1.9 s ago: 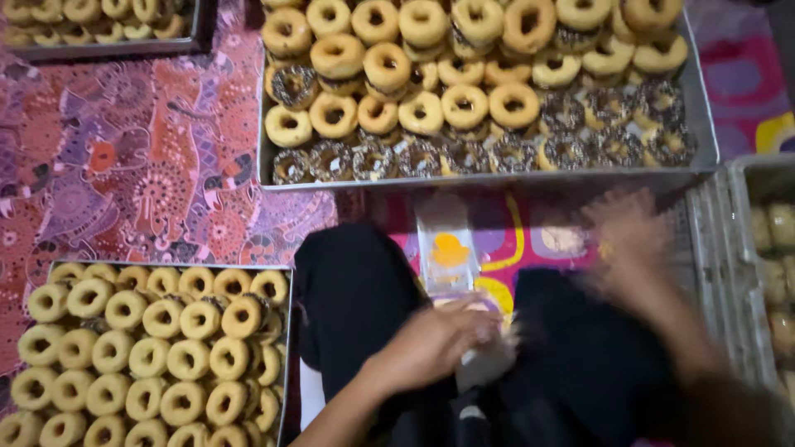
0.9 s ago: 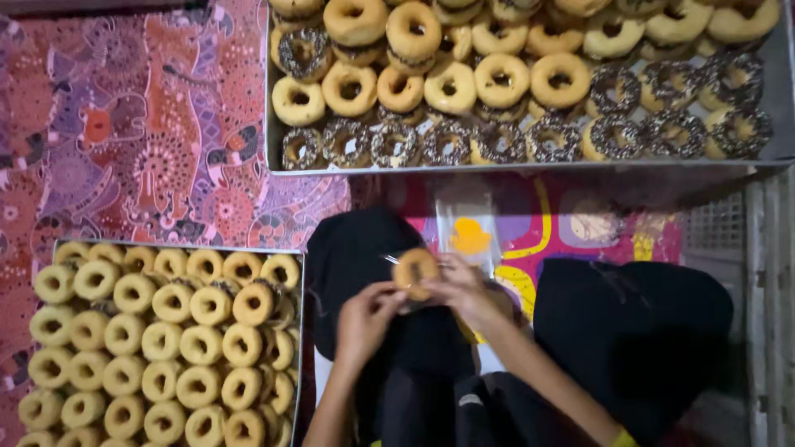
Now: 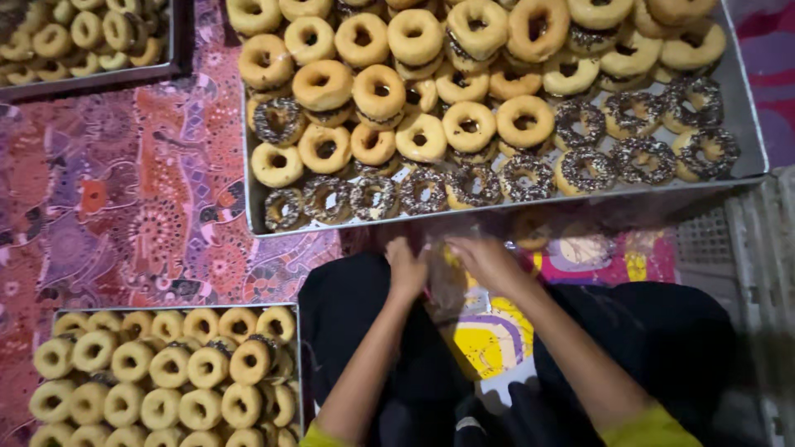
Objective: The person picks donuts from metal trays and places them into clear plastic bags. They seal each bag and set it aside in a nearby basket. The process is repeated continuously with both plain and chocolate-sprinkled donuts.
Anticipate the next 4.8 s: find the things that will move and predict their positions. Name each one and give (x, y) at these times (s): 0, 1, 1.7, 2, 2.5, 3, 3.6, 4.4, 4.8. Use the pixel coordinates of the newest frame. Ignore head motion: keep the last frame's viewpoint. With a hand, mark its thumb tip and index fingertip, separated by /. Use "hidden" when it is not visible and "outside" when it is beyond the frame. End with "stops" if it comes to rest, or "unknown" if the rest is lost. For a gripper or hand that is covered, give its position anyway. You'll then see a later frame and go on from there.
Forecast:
chocolate-sprinkled donut: (524, 122) (490, 316) (517, 380) (523, 431) (500, 424) (465, 396) (464, 281) (537, 242) (537, 242)
clear plastic bag with yellow logo: (445, 271) (468, 280) (516, 368) (528, 424) (503, 422) (465, 387) (459, 283) (537, 242) (537, 242)
left hand: (436, 252)/(420, 238) (460, 276)/(461, 246) (501, 346)/(510, 337) (505, 395)/(511, 386) (503, 409)/(507, 400) (437, 355)/(443, 350) (421, 342)/(405, 312) (454, 285)/(427, 229) (442, 258)/(428, 236)
right hand: (451, 265)/(450, 244) (526, 317)/(503, 299) (545, 341)/(535, 326) (596, 320)/(600, 309) (575, 322)/(569, 299) (480, 340)/(471, 334) (480, 279)/(485, 262) (434, 246)/(428, 226) (448, 246)/(447, 237)

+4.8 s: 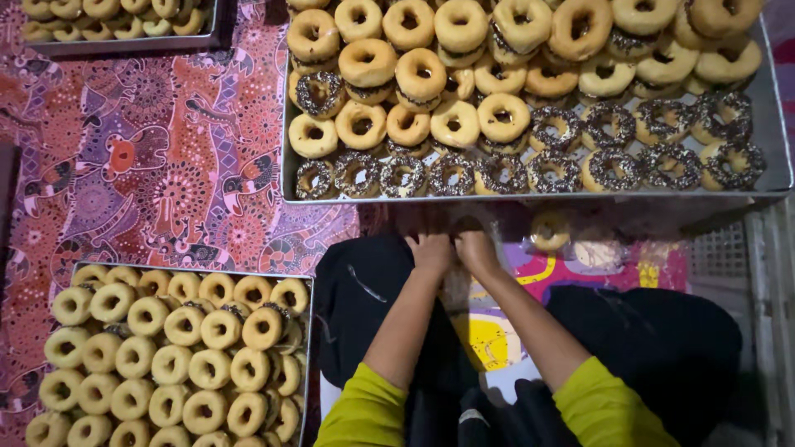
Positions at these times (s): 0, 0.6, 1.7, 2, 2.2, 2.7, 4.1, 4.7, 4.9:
chocolate-sprinkled donut: (503, 117) (503, 117) (512, 230) (503, 298) (523, 323) (521, 316) (509, 391) (362, 356) (376, 348)
clear plastic bag with yellow logo: (457, 276) (472, 290) (424, 219) (462, 253) (474, 254) (512, 286) (510, 374) (366, 353) (373, 347)
left hand: (450, 248)/(438, 226) (464, 250)/(481, 258) (402, 208)/(430, 200) (435, 222)/(468, 216) (438, 226)/(470, 225) (515, 296)/(499, 240) (506, 384)/(537, 364) (348, 354)/(353, 352) (339, 348)/(341, 344)
right hand: (457, 236)/(457, 228) (493, 305)/(495, 285) (537, 229)/(516, 212) (536, 289)/(501, 269) (551, 311)/(511, 284) (553, 311)/(527, 270) (509, 410)/(501, 377) (400, 351)/(396, 318) (395, 328)/(393, 322)

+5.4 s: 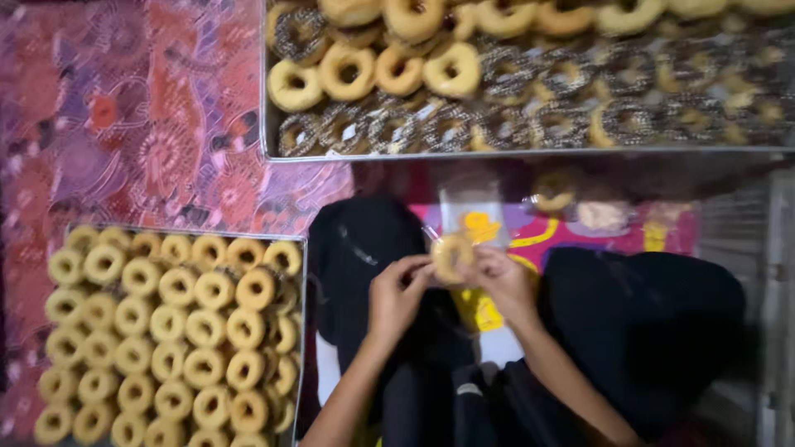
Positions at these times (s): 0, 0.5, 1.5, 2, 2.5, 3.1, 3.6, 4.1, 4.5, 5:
chocolate-sprinkled donut: (453, 258) (547, 221) outside (787, 441) hidden hidden hidden hidden hidden hidden
clear plastic bag with yellow logo: (452, 256) (549, 218) outside (787, 441) hidden hidden hidden hidden hidden hidden
clear plastic bag with yellow logo: (475, 220) (475, 220) (475, 220) (475, 220) (475, 220) (462, 215) (462, 212) (453, 229) (441, 227) (461, 218)
left hand: (427, 270)/(425, 260) (518, 233)/(520, 225) (414, 252)/(418, 234) (444, 303)/(448, 287) (440, 262)/(439, 243) (445, 219)/(427, 205) (448, 229)/(427, 206) (442, 229)/(428, 207) (437, 217)/(422, 194) (439, 200)/(433, 199)
right hand: (470, 266)/(473, 249) (553, 238)/(555, 211) outside (762, 446)/outside outside (464, 256)/(488, 205) (462, 250)/(486, 202) (446, 209)/(447, 196) (436, 209)/(441, 194) (469, 195)/(478, 206)

